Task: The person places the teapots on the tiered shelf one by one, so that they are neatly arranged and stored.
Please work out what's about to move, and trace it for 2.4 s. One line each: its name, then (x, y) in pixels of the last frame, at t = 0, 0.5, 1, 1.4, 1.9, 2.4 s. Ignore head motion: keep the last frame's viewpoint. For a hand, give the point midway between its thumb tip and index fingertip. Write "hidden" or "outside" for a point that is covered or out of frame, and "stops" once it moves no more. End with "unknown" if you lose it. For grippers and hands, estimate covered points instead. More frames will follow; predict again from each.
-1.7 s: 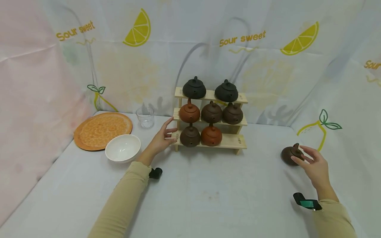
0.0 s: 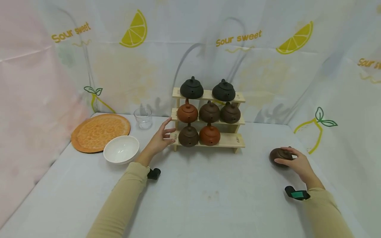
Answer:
dark brown clay teapot: (280, 157) (264, 149) (250, 145) (239, 144) (232, 143) (230, 139)
right hand: (275, 153) (261, 148) (246, 145) (236, 144) (227, 142) (227, 139)

